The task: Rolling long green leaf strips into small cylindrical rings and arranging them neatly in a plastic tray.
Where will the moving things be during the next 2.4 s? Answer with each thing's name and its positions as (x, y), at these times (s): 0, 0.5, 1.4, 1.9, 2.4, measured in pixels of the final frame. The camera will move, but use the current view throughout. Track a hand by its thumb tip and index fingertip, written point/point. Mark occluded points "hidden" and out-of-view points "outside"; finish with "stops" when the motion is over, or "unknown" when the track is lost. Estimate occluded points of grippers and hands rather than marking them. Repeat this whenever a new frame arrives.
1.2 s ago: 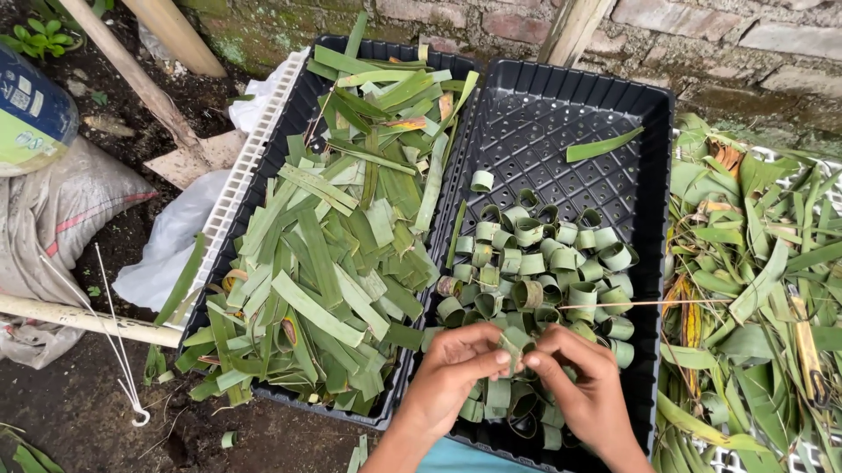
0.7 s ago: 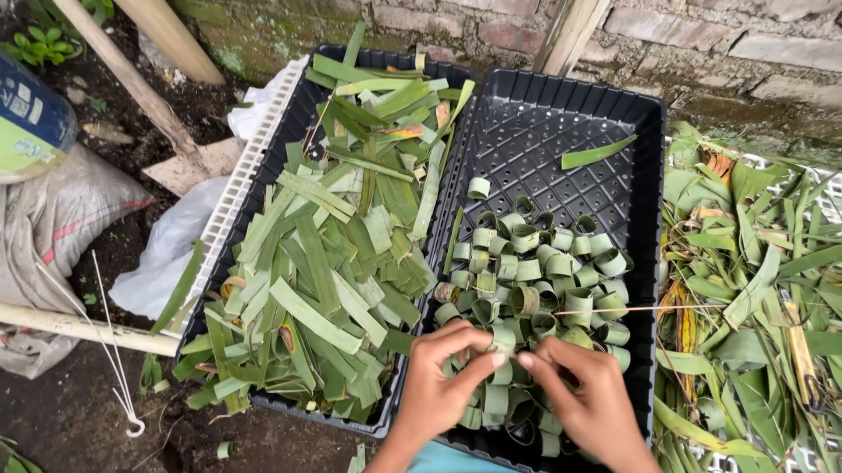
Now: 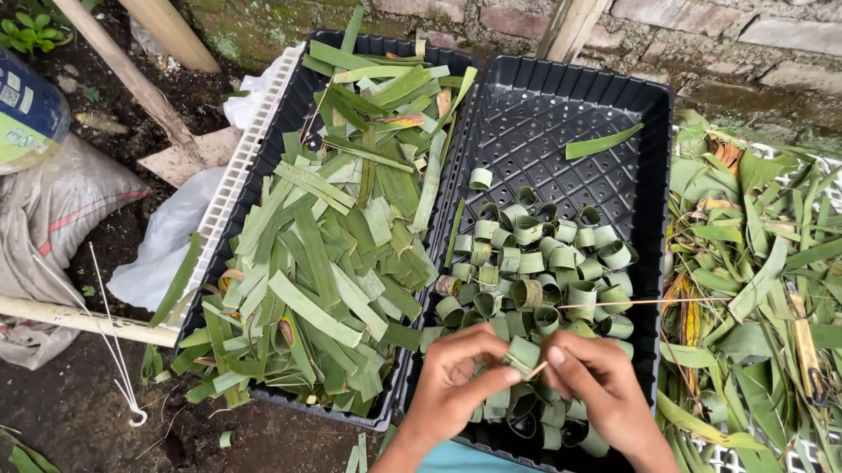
rolled green leaf ring: (522, 353) (495, 333) (476, 314) hidden hidden
left hand: (519, 375)/(519, 368) (502, 350)/(499, 359) (468, 317)/(470, 311) (359, 300)/(377, 268) (317, 273)/(301, 258)
right hand: (551, 350)/(559, 392) (523, 354)/(527, 367) (536, 333)/(548, 339) (486, 308)/(486, 301) (362, 269)/(358, 256)

